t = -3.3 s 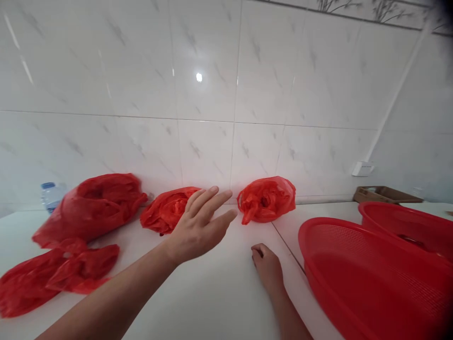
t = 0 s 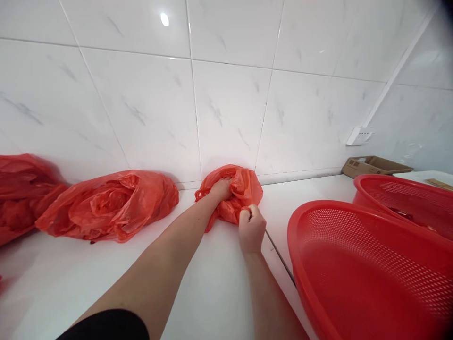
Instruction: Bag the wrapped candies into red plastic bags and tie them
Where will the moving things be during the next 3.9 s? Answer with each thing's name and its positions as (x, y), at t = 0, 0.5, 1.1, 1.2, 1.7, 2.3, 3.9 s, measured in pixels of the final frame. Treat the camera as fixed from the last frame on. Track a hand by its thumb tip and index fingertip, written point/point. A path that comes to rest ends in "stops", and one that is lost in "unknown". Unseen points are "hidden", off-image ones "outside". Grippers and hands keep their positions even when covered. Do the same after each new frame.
small red plastic bag: (243, 205) (225, 251) (218, 335) outside (169, 289) (184, 285) (209, 314)
right hand: (246, 213)/(248, 220) (213, 290)/(211, 301) (213, 322)/(212, 331) (238, 318)/(226, 315) outside/(189, 289) (237, 305)/(237, 292) (264, 294)/(250, 280)

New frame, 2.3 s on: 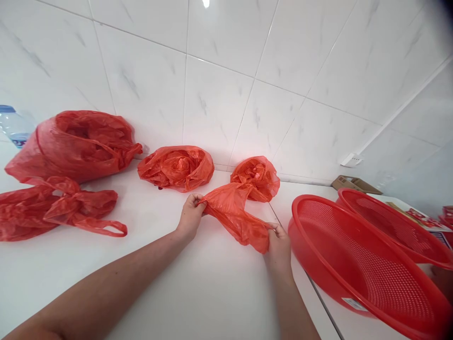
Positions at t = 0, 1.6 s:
small red plastic bag: (237, 215) (252, 228)
left hand: (206, 202)/(203, 200) (224, 225)/(221, 210)
right hand: (266, 228)/(265, 225) (283, 223)/(273, 220)

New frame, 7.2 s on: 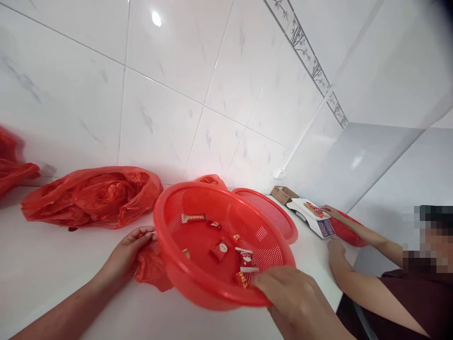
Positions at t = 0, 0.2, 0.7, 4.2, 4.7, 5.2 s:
small red plastic bag: (153, 266) (185, 257) (185, 254) (200, 257) stops
red perforated plastic basket: (223, 246) (251, 219) (293, 255) (293, 259) stops
handful of red and white wrapped candies: (235, 260) (258, 261) (295, 264) hidden hidden (257, 227)
handful of red and gold wrapped candies: (200, 220) (233, 208) (267, 233) (267, 234) (267, 234) hidden
left hand: (157, 235)/(155, 230) (156, 233)/(154, 229) (158, 234)/(155, 229) (171, 250)/(165, 237) (170, 251)/(166, 237) (167, 254)/(167, 233)
right hand: (265, 283)/(260, 297) (276, 244)/(270, 251) (303, 293)/(293, 290) unknown

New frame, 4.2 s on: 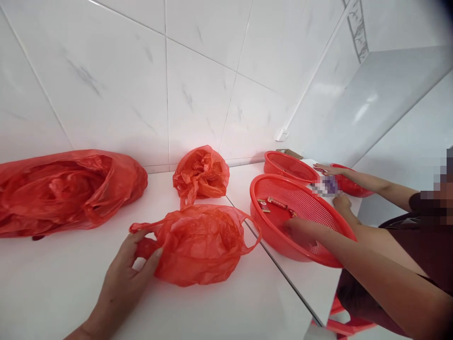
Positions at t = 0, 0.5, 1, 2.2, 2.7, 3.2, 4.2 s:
handful of red and white wrapped candies: hidden hidden (260, 201) (192, 245) stops
handful of red and gold wrapped candies: (274, 205) (274, 205) hidden hidden hidden (260, 194) (176, 249)

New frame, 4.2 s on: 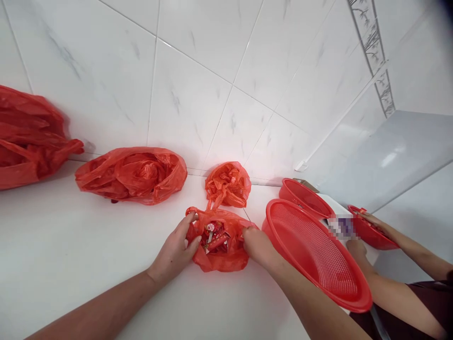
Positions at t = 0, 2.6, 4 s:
small red plastic bag: (222, 242) (226, 246) (225, 255)
right hand: (246, 242)/(241, 241) (258, 224)/(238, 217) (250, 218)/(237, 225)

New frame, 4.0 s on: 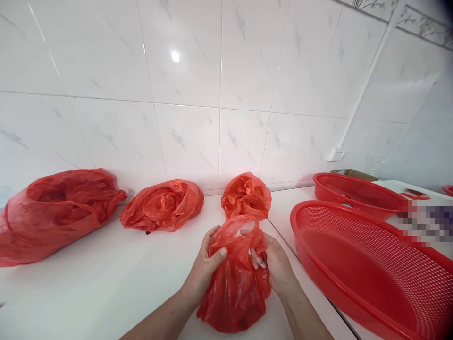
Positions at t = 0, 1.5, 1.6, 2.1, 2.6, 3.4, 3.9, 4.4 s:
small red plastic bag: (236, 276) (230, 290) (231, 290) (233, 296) (234, 294) (250, 285) (248, 292) (94, 315)
left hand: (227, 248)/(225, 230) (221, 246)/(223, 240) (221, 245)/(223, 240) (230, 251)/(235, 252) (225, 251)/(233, 249) (255, 322)/(262, 332) (243, 321)/(253, 288) (61, 339)/(105, 304)
right hand: (259, 231)/(247, 240) (238, 254)/(232, 245) (235, 258)/(233, 240) (240, 251)/(236, 248) (249, 240)/(242, 239) (260, 239)/(257, 243) (264, 236)/(262, 237) (262, 242)/(261, 239)

